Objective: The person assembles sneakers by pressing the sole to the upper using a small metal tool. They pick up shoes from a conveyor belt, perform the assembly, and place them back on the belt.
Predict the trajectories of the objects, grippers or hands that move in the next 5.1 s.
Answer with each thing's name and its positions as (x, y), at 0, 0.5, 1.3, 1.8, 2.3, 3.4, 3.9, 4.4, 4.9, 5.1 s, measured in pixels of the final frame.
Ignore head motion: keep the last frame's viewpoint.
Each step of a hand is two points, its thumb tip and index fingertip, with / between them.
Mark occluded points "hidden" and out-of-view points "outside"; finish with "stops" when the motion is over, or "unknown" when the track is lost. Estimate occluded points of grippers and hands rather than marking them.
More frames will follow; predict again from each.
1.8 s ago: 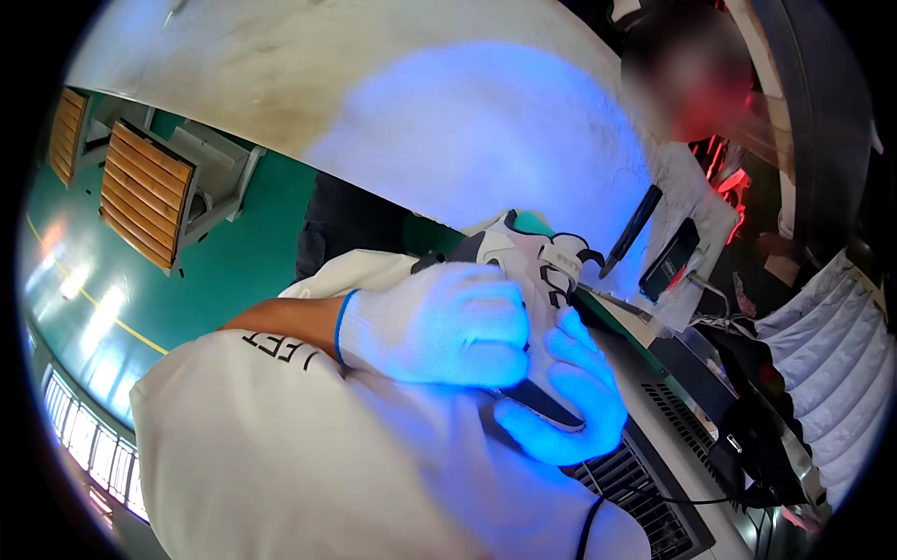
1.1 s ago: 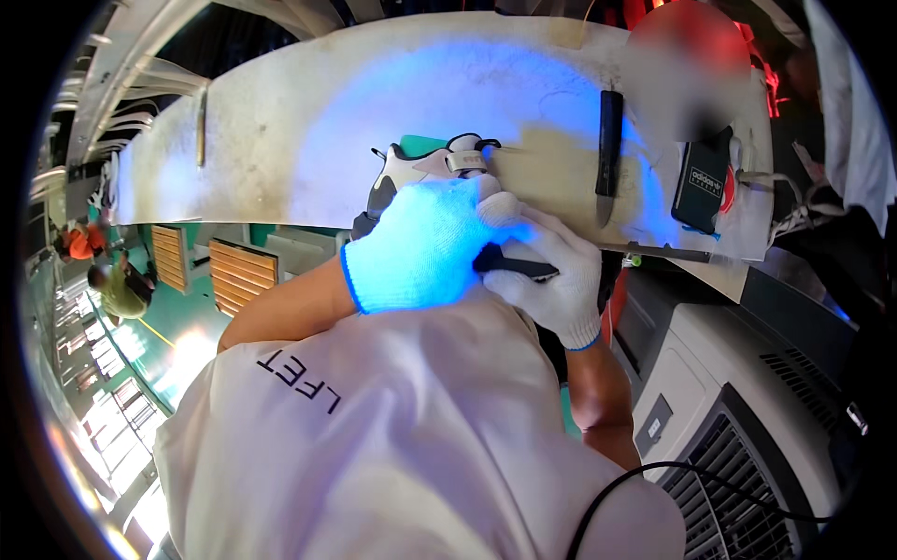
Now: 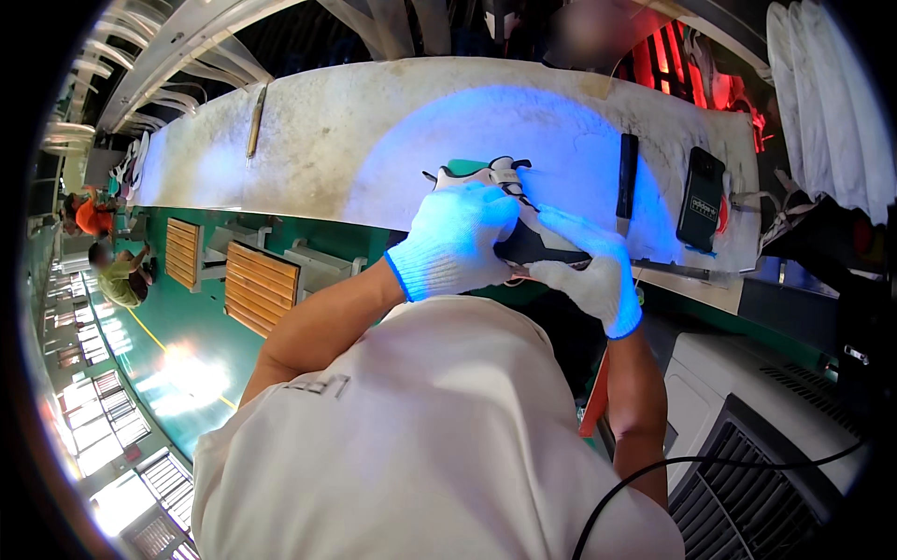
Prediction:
grey and black sneaker on green last: (510, 217) (518, 221) (539, 179) (553, 201) (553, 235) (603, 234) (615, 277) (580, 277) (556, 272) (490, 252)
left hand: (511, 266)/(499, 233) (510, 231)/(517, 196) (510, 224)/(519, 138) (518, 238)/(519, 150) (499, 271)/(515, 184) (560, 254)/(560, 199) (583, 313)/(600, 251) (565, 327)/(576, 297) (540, 346)/(553, 299) (489, 361)/(458, 186)
right hand: (532, 268)/(545, 212) (543, 219)/(556, 194) (616, 149)/(570, 117) (620, 242)/(596, 125) (586, 319)/(594, 171) (653, 255)/(646, 161) (662, 289)/(662, 205) (643, 298)/(638, 237) (612, 321)/(609, 271) (576, 302)/(618, 231)

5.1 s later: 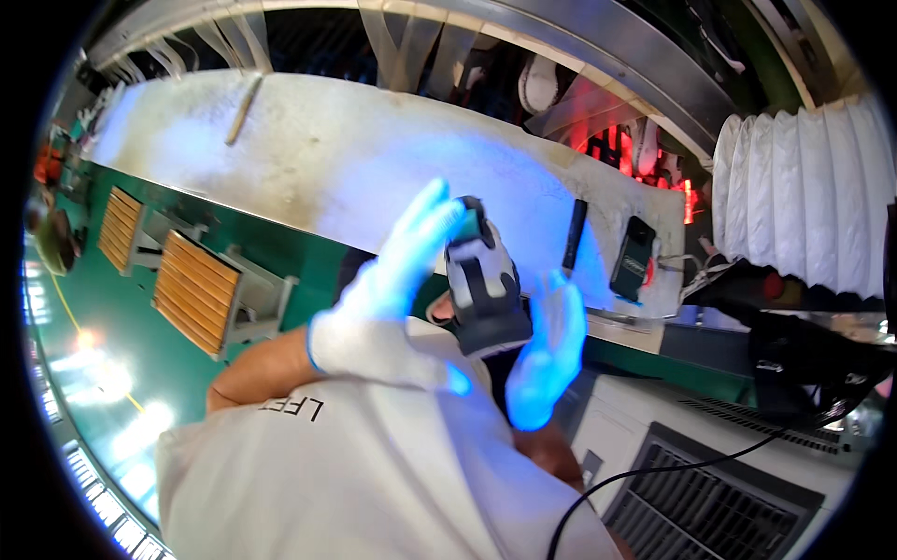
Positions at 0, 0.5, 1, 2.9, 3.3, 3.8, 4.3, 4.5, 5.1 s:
grey and black sneaker on green last: (484, 280) (429, 266) (422, 261) (441, 243) (496, 243) (498, 240) (513, 247) stops
black-handled metal knife tool: (573, 238) (541, 209) (487, 250) (495, 207) (548, 239) (547, 230) (611, 257) (615, 255) (599, 239)
left hand: (465, 375)/(474, 222) (394, 330)/(416, 215) (407, 326)/(417, 207) (421, 274)/(429, 211) (470, 265)/(488, 207) (482, 271)/(496, 188) (491, 270)/(490, 181) (490, 267)/(492, 182) (488, 271)/(497, 196)
right hand: (538, 329)/(571, 275) (527, 215)/(534, 209) (557, 189)/(510, 209) (505, 145)/(479, 181) (581, 180)/(554, 210) (559, 169)/(546, 199) (635, 203)/(616, 220) (626, 204)/(613, 208) (550, 235)/(567, 214)

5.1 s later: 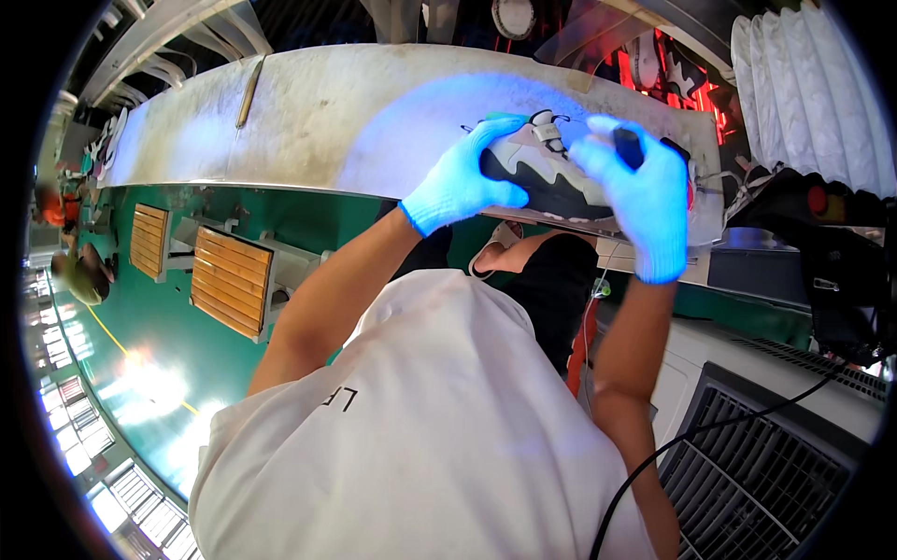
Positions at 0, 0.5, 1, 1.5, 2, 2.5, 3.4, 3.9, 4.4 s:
grey and black sneaker on green last: (540, 171) (523, 188) (537, 166) (550, 167) (525, 183) stops
black-handled metal knife tool: (629, 151) (633, 162) (636, 169) (631, 175) (592, 168) (592, 174) (576, 184) (574, 190) (581, 193)
left hand: (518, 202)/(518, 125) (522, 229)/(501, 132) (523, 156)/(516, 106) (496, 185)/(510, 126) (500, 222)/(548, 126) (505, 226)/(554, 131) (524, 215)/(557, 123) (535, 223)/(557, 147) (530, 227)/(554, 155)
right hand: (576, 150)/(592, 130) (542, 236)/(572, 181) (613, 154)/(613, 140) (607, 152)/(593, 142) (554, 151)/(556, 146) (637, 127)/(615, 133) (650, 144)/(612, 152) (657, 153)/(625, 154) (643, 145)/(616, 163)

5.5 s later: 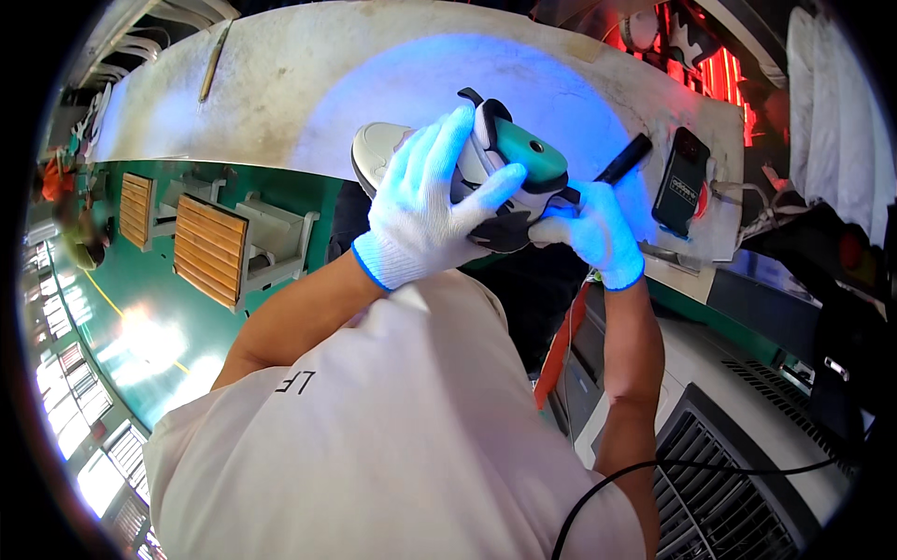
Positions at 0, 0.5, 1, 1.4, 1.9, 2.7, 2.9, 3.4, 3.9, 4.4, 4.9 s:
grey and black sneaker on green last: (474, 175) (473, 173) (430, 176) (424, 191) (417, 196) (482, 85) (476, 78) (468, 74) (461, 81) hidden hidden
black-handled metal knife tool: (617, 165) (617, 165) (617, 165) (617, 165) (617, 165) (583, 152) (575, 149) (530, 151) (619, 134) (615, 134) (625, 143)
left hand: (501, 226)/(526, 167) (482, 218)/(519, 173) (439, 227)/(436, 121) (421, 244)/(423, 165) (374, 250)/(399, 207) (456, 131)/(460, 31) (435, 123)/(433, 46) (430, 115)/(426, 46) (420, 118)/(418, 63) unknown
right hand: (534, 232)/(523, 193) (496, 243)/(499, 193) (472, 234)/(471, 174) (469, 242)/(497, 208) (465, 258)/(482, 218) (592, 139)/(639, 118) (567, 151)/(619, 122) (512, 145)/(528, 147) (586, 131)/(644, 113) (586, 135)/(638, 118) (597, 145)/(641, 132)

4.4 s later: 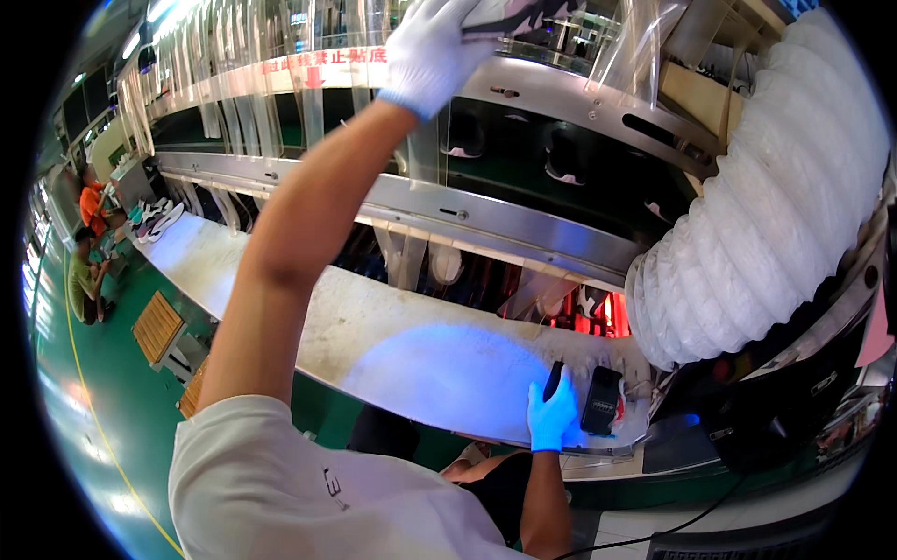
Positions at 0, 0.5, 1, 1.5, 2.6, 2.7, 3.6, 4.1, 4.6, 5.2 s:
grey and black sneaker on green last: (516, 14) (547, 33) (547, 33) hidden hidden hidden hidden hidden hidden hidden
grey sneaker upper on green last: hidden hidden hidden hidden (382, 385) (396, 381) (378, 368) (465, 395) (458, 404) (457, 409)
black sole with pinkish tread: hidden hidden hidden (475, 361) (474, 359) (475, 358) (475, 399) (481, 444) (462, 450) (463, 450)
left hand: (499, 55)/(477, 7) (478, 131)/(481, 114) (377, 138)/(376, 137) (479, 417)/(481, 402) (338, 344)/(356, 366) (345, 352)/(362, 370) (381, 405)/(392, 397) (476, 405)/(468, 376) (452, 447)/(444, 437) (467, 456)/(442, 447)
right hand: (535, 387)/(570, 368) (543, 393)/(573, 377) (559, 381)/(580, 370) (476, 414)/(504, 386) (489, 410)/(491, 390) (490, 409)/(492, 390) (476, 451)/(479, 434) (506, 437)/(514, 413) (476, 448)/(487, 431) (469, 453)/(481, 449)

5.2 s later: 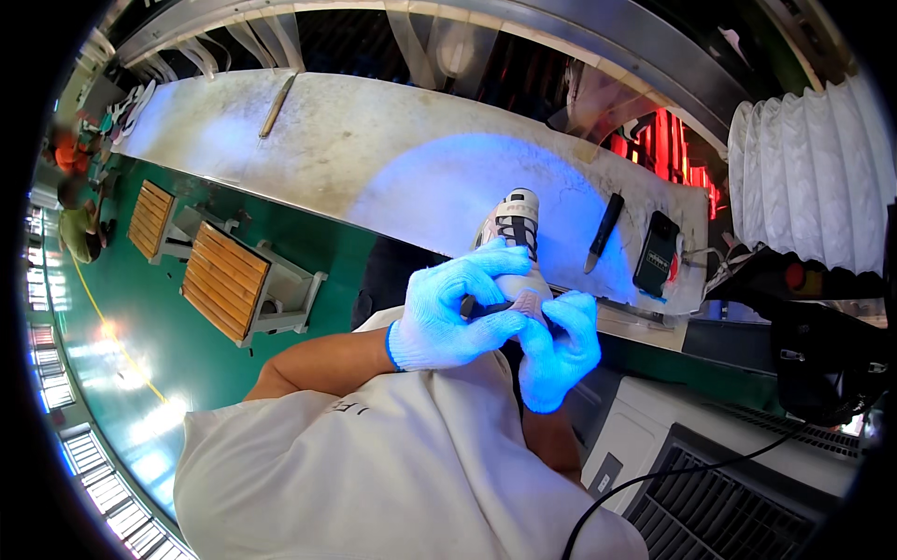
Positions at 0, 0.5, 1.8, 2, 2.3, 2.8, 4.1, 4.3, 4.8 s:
grey sneaker upper on green last: (512, 249) (512, 248) (516, 238) (515, 236) (510, 231) (484, 228) (468, 200) (464, 197) (456, 189)
black sole with pinkish tread: (516, 308) (513, 313) (486, 289) (484, 286) (474, 281) (456, 277) (443, 235) (439, 230) (411, 215)
left hand: (523, 319)/(490, 305) (515, 320)/(489, 295) (489, 309)/(493, 257) (482, 307)/(493, 255) (481, 299)/(486, 247) (450, 269)/(451, 224) (429, 240)/(439, 196) (425, 231)/(438, 186) (450, 217)/(421, 186)
right hand: (520, 311)/(540, 309) (514, 313)/(546, 304) (466, 291)/(518, 266) (460, 286)/(511, 263) (445, 280)/(499, 257) (436, 289)/(490, 257) (433, 257)/(483, 206) (431, 251)/(476, 200) (415, 235)/(456, 190)

